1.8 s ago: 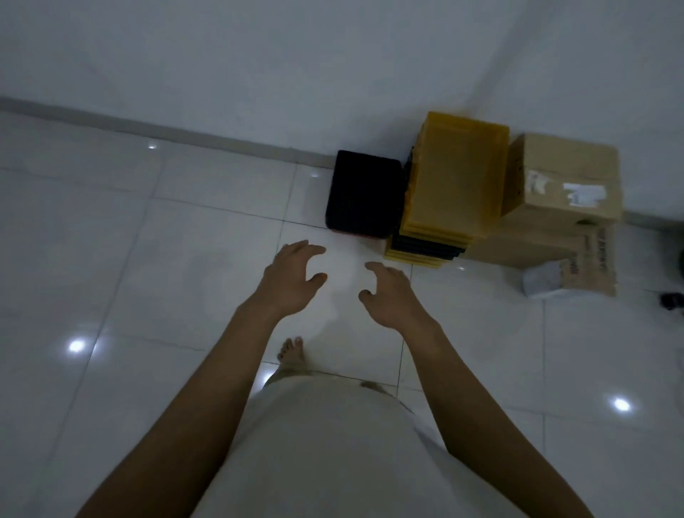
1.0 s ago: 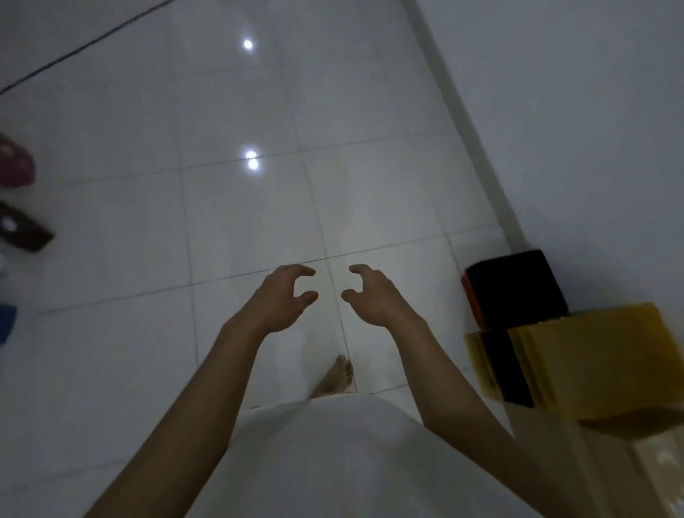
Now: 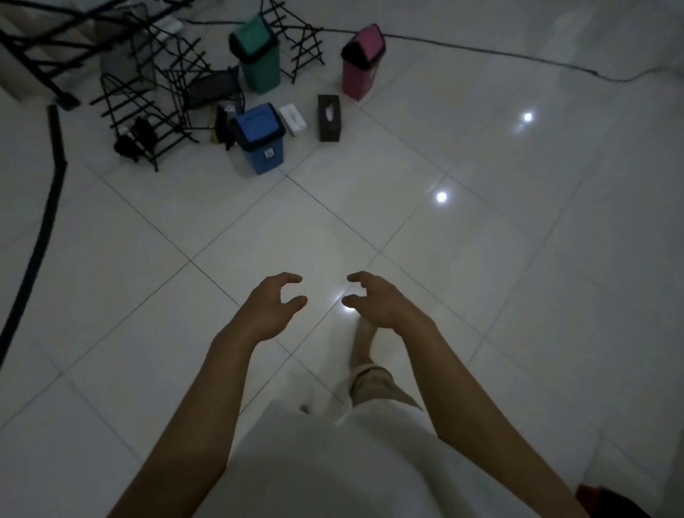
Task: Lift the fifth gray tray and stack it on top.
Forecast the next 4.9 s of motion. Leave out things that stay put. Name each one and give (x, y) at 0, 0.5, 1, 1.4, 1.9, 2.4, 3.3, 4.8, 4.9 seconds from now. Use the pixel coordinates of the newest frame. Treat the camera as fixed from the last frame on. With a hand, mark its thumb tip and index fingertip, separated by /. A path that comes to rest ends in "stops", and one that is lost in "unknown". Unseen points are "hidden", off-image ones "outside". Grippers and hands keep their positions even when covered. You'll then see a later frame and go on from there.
gray mesh tray: (128, 62) (128, 62) (128, 62) (128, 62) (128, 62) (128, 62) (128, 62) outside outside
left hand: (306, 295)/(301, 275) (266, 187)/(258, 176) (131, 99)/(128, 91) (87, 34)/(86, 32) outside outside (136, 72)/(133, 65) outside outside
right hand: (343, 296)/(350, 274) (294, 172)/(293, 161) (164, 96)/(169, 88) (132, 35)/(137, 28) outside outside (144, 64)/(149, 63) outside outside

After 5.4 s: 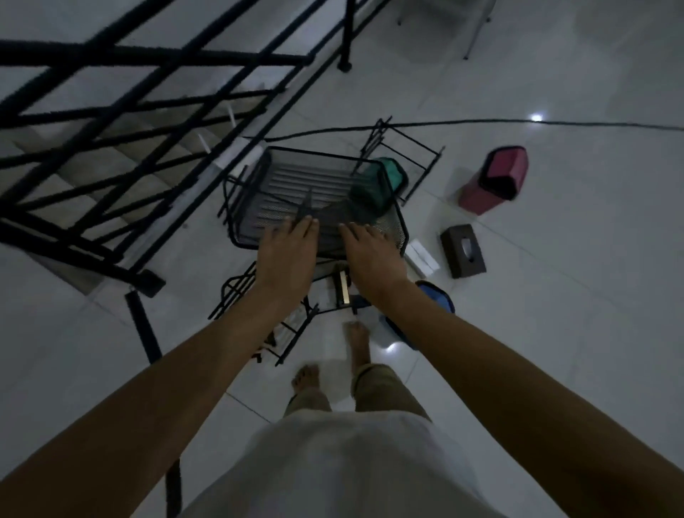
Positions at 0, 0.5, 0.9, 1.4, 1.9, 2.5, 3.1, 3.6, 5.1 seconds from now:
gray mesh tray: (314, 203) (545, 328) outside outside outside outside outside outside outside
left hand: (302, 254)/(311, 214) (472, 357)/(519, 340) outside outside outside outside outside outside outside
right hand: (355, 260)/(345, 219) (556, 420)/(559, 372) outside outside outside outside outside outside outside

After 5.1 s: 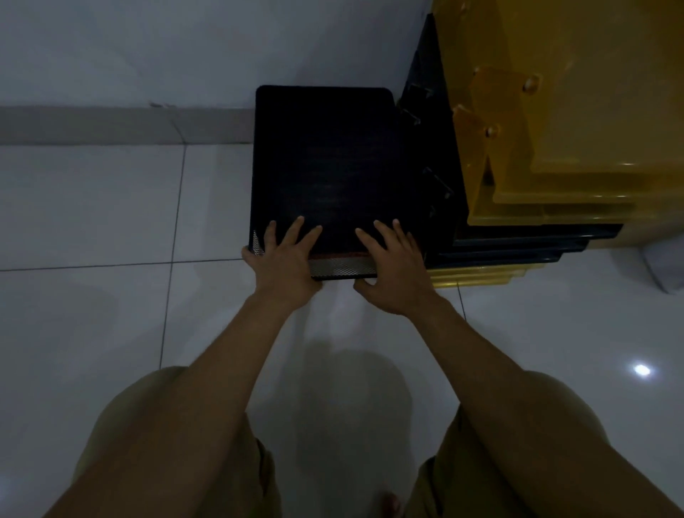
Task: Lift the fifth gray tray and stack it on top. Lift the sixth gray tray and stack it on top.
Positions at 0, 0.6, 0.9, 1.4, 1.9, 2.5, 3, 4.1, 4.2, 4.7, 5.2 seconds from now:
gray mesh tray: (331, 184) (331, 172) (328, 169) (329, 169) (330, 164) (334, 164) (334, 164) (334, 164) (334, 164) (334, 164) hidden
left hand: (324, 280)/(319, 220) (319, 255)/(315, 205) (316, 251)/(316, 196) (317, 256)/(314, 215) (320, 255)/(311, 225) unknown
right hand: (354, 280)/(362, 228) (358, 246)/(357, 205) (357, 247)/(350, 206) (341, 259)/(346, 207) (329, 248)/(329, 243) unknown

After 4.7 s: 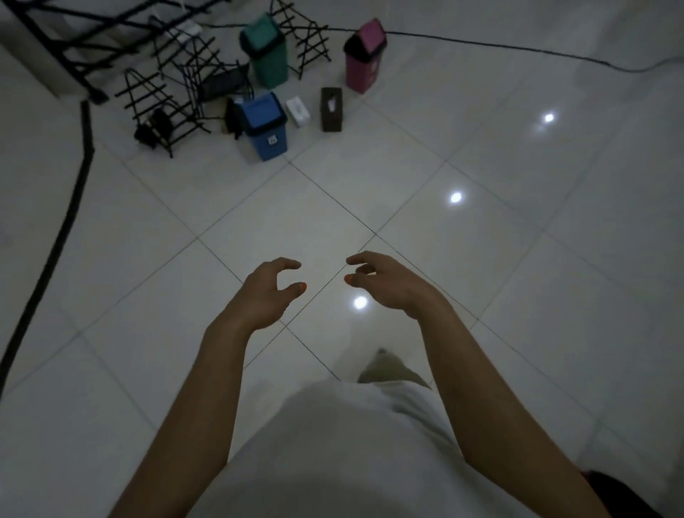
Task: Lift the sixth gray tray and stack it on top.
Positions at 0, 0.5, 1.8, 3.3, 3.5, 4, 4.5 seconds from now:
small blue swing-lid bin: (263, 125) (263, 125) (263, 125) (260, 118) (260, 116) (257, 113) (236, 129)
left hand: (304, 282)/(300, 261) (289, 180)/(281, 168) (265, 4)/(258, 7) (271, 115)/(249, 107) (272, 121)/(248, 103) (263, 130)/(251, 93) (240, 135)/(231, 106)
right hand: (347, 275)/(348, 260) (314, 173)/(312, 168) outside/(282, 3) (265, 109)/(247, 95) (264, 110)/(250, 95) (277, 113)/(256, 91) (257, 130)/(237, 115)

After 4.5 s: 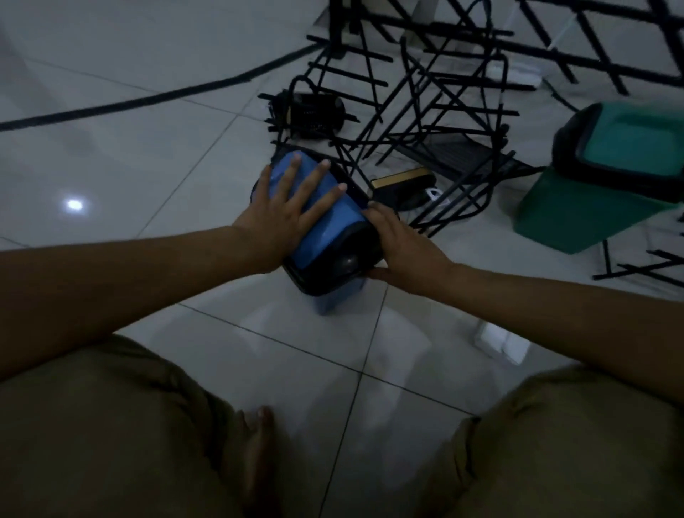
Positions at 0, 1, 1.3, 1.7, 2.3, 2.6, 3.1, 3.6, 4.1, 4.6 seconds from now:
gray mesh tray: (470, 158) (470, 158) (470, 158) (470, 158) (465, 159) (462, 159) (456, 147) (485, 147) (511, 122) (593, 111)
small blue swing-lid bin: (317, 228) (315, 156) stops
left hand: (299, 246)/(337, 179) (413, 231)/(434, 193) (438, 225)/(459, 186) (434, 209)/(442, 197) (396, 206)/(399, 190) (412, 206)/(411, 198) (447, 214)/(461, 191) (468, 180)/(487, 142) (480, 182)/(493, 146) (512, 179)/(560, 155)
right hand: (358, 275)/(360, 209) (470, 232)/(479, 204) (504, 221)/(508, 181) (497, 248)/(506, 209) (494, 210)/(503, 181) (490, 195)/(490, 177) (526, 164)/(525, 155) (553, 184)/(554, 178) (583, 187)/(587, 178) (596, 237)/(609, 201)

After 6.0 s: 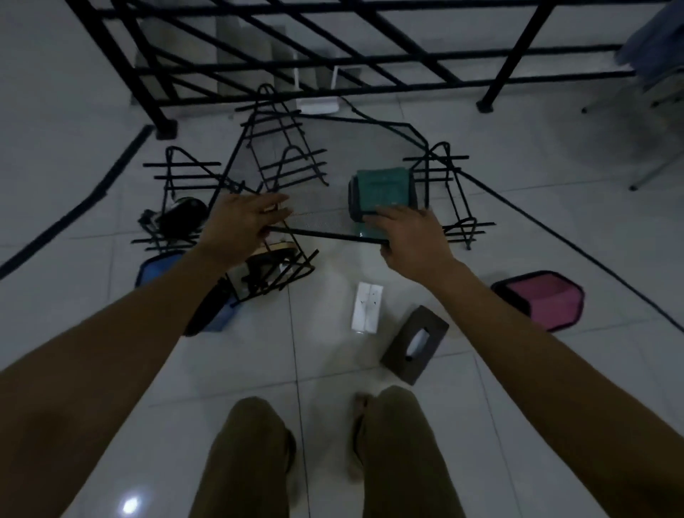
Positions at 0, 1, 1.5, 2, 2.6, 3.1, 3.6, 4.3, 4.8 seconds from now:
left hand: (259, 232)/(285, 209) outside unknown
right hand: (386, 252)/(370, 225) outside unknown

